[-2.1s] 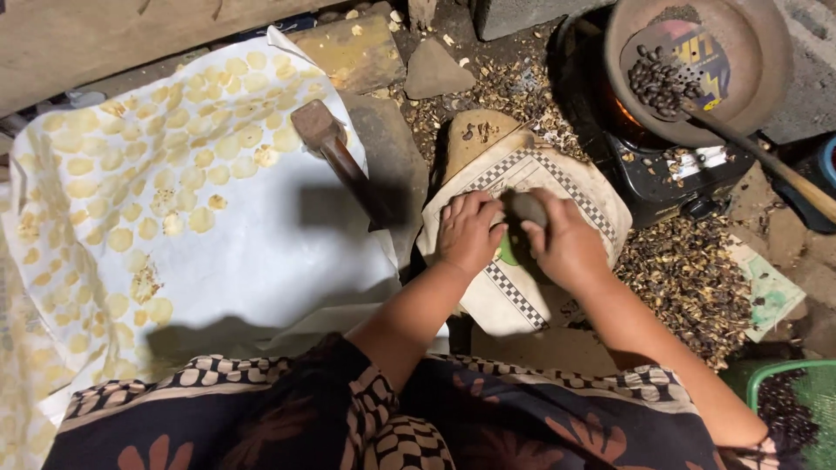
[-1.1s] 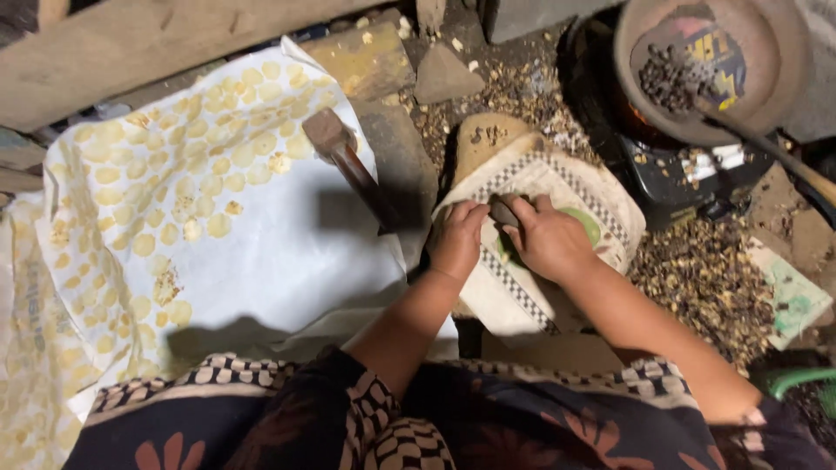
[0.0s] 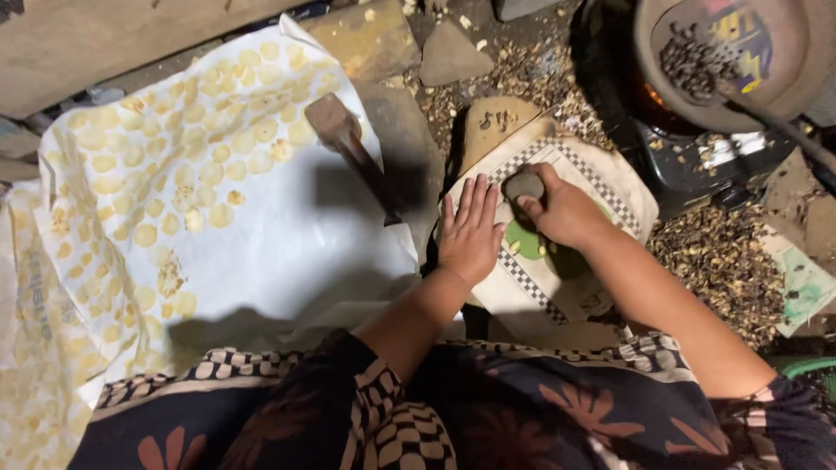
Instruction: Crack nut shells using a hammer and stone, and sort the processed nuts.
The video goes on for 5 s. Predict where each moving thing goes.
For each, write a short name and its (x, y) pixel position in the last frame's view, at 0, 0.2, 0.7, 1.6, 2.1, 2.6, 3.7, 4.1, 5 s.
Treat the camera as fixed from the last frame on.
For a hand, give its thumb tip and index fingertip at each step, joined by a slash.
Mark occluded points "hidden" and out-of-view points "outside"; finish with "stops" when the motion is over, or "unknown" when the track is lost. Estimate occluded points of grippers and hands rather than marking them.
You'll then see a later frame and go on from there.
round grey stone: (524, 188) (513, 192) (597, 216) (622, 232) (617, 220) (617, 223) (604, 222) (586, 217) (616, 217)
left hand: (504, 228)/(493, 188) (503, 227)/(491, 187) (500, 229)/(493, 192) (533, 243)/(530, 232) (497, 231)/(498, 233) (503, 233)/(516, 224) (504, 244)/(515, 237) (501, 240)/(515, 230) (484, 217)/(496, 226)
right hand: (522, 204)/(533, 170) (515, 213)/(523, 181) (582, 240)/(584, 207) (543, 236)/(540, 244) (611, 209)/(604, 206) (567, 228)/(555, 225) (602, 243)/(614, 206) (584, 225)/(602, 203) (566, 228)/(566, 223)

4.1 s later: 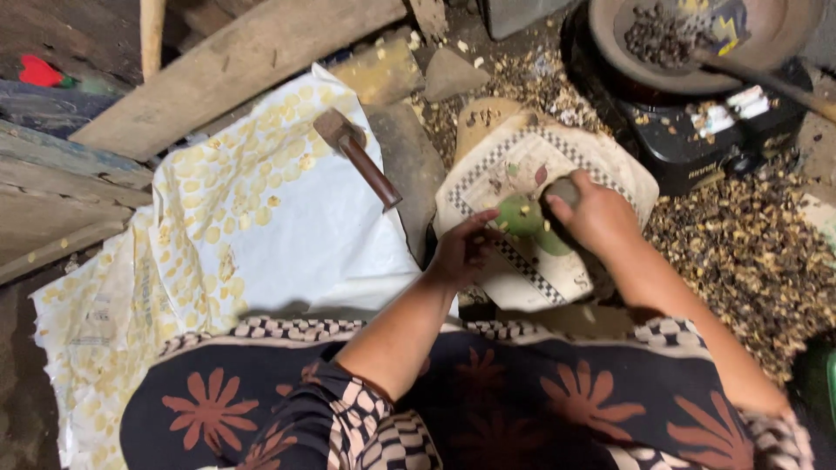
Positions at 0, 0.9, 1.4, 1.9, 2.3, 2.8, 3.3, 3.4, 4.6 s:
round grey stone: (562, 196) (597, 195) stops
metal hammer with brown handle: (355, 154) (355, 154) (355, 154) (355, 154) (355, 154) (355, 154) (355, 154) (355, 156) (316, 140)
left hand: (480, 222)/(495, 214) (468, 206)/(483, 216) (488, 218)/(489, 209) (507, 234)/(512, 228) (477, 214)/(484, 223) (426, 111)/(430, 141) (297, 197)/(301, 192) (289, 207)/(288, 200) (290, 194)/(284, 185)
right hand: (551, 199)/(572, 180) (545, 209)/(547, 205) (544, 231)/(542, 229) (532, 221)/(536, 212) (507, 237)/(507, 231) (462, 180)/(472, 154) (371, 194)/(391, 166) (356, 185)/(372, 155) (319, 157)/(340, 145)

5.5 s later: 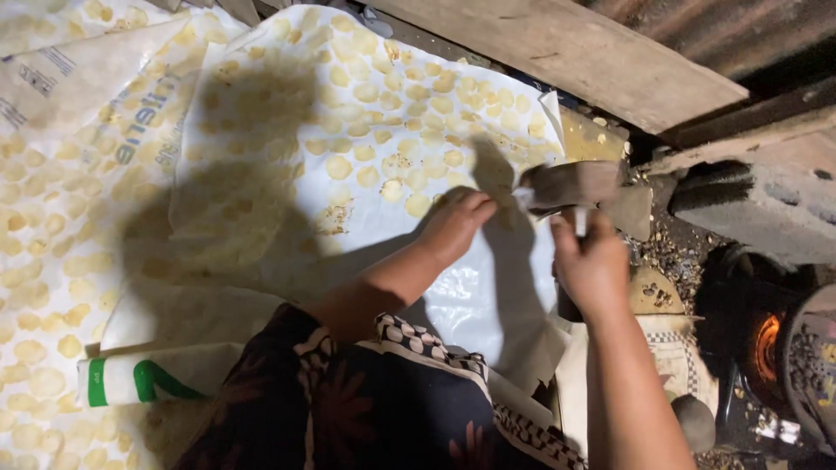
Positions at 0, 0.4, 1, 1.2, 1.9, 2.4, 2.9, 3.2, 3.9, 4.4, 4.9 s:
metal hammer with brown handle: (575, 209) (516, 224) (558, 190) (512, 203) (489, 211) (460, 233) (445, 243) (491, 212) (416, 223) (408, 234) (408, 234)
left hand: (473, 212)/(491, 202) (448, 229)/(454, 203) (446, 213)/(455, 205) (427, 215)/(441, 196) (413, 226)/(416, 218) (394, 240)/(404, 224) (384, 251)/(382, 241) (379, 228)/(389, 205) (343, 227)/(354, 193) (320, 204)/(327, 194) unknown
right hand: (553, 219)/(568, 225) (504, 233)/(528, 234) (527, 206)/(541, 212) (490, 222)/(511, 220) (483, 225)/(501, 220) (452, 245)/(476, 244) (433, 253)/(459, 249) (459, 230)/(472, 231) (404, 241)/(431, 226) (741, 387)/(745, 381) (816, 383)/(833, 392)

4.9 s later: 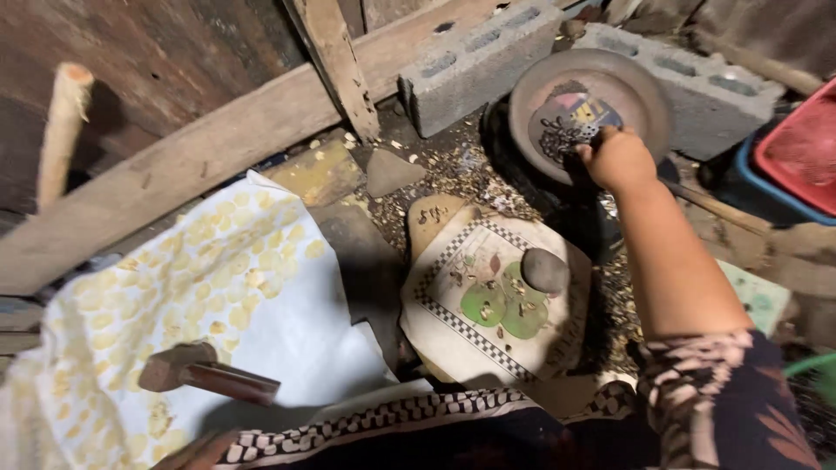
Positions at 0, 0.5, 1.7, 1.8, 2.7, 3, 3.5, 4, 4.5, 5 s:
round grey stone: (545, 270) (545, 270) (539, 267) (538, 269) (517, 280) (504, 277) (500, 276) (499, 265) (506, 268) (492, 275)
handful of dark roasted nuts: hidden (548, 131) (494, 285) (491, 288) (481, 277) (477, 275) (469, 273) (465, 277) stops
right hand: (579, 152)/(603, 141) (552, 140)/(560, 136) (537, 286)/(544, 252) (535, 284)/(539, 251) (509, 287)/(522, 265) (498, 294)/(502, 266) (497, 287)/(507, 262) (490, 280)/(497, 253) (502, 280)/(517, 259) (497, 290)/(504, 269)

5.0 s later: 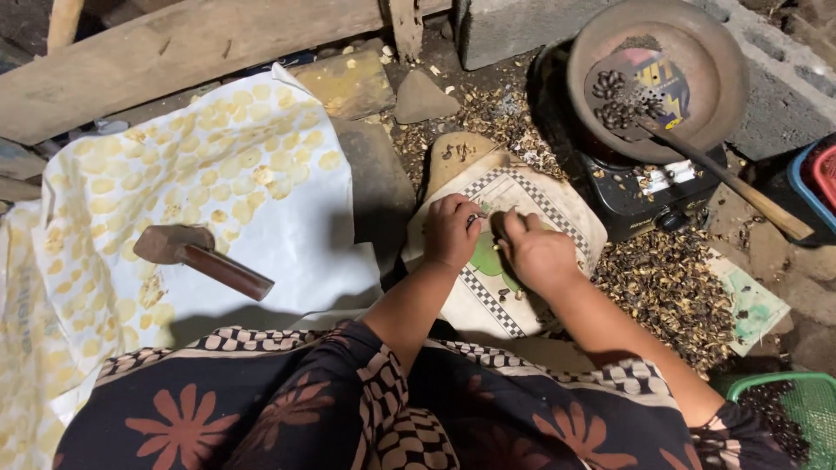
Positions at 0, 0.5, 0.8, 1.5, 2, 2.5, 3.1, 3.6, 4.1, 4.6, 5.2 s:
round grey stone: (503, 225) (493, 214) (507, 207) (504, 207) (482, 220) (494, 224) (495, 214) (481, 213) (484, 216) (494, 208) (480, 221)
left hand: (481, 225)/(481, 213) (475, 226)/(477, 209) (474, 225)/(473, 211) (467, 228)/(468, 213) (466, 230)/(464, 211) (473, 224)/(471, 215) (462, 225)/(467, 210) (469, 227)/(465, 205) (462, 222)/(461, 212) (454, 226)/(456, 208) (466, 229)/(465, 211)
right hand: (506, 238)/(518, 220) (498, 227)/(505, 198) (506, 222)/(517, 200) (498, 223)/(510, 200) (486, 229)/(492, 200) (495, 236)/(497, 211) (492, 227)/(502, 203) (482, 224)/(491, 200) (487, 229)/(494, 208) (482, 222)/(496, 200) (483, 233)/(491, 205)

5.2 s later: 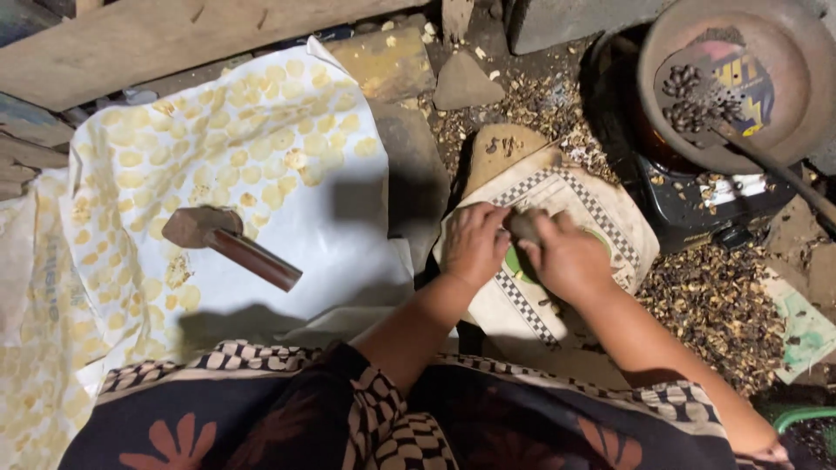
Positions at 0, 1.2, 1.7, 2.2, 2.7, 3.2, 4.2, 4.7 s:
round grey stone: (522, 227) (535, 218) (572, 226) (578, 237) stops
left hand: (507, 235)/(507, 215) (485, 244)/(496, 232) (493, 256)/(501, 238) (504, 276)/(515, 248) (492, 294)/(499, 279) (494, 256)/(512, 263) (474, 251)/(477, 266) (511, 274)/(513, 270)
right hand: (528, 242)/(539, 212) (528, 230)/(549, 208) (577, 256)/(572, 221) (563, 298)/(565, 287) (540, 278)/(538, 269) (554, 304)/(556, 281) (529, 266)/(541, 255) (525, 253)/(527, 246)

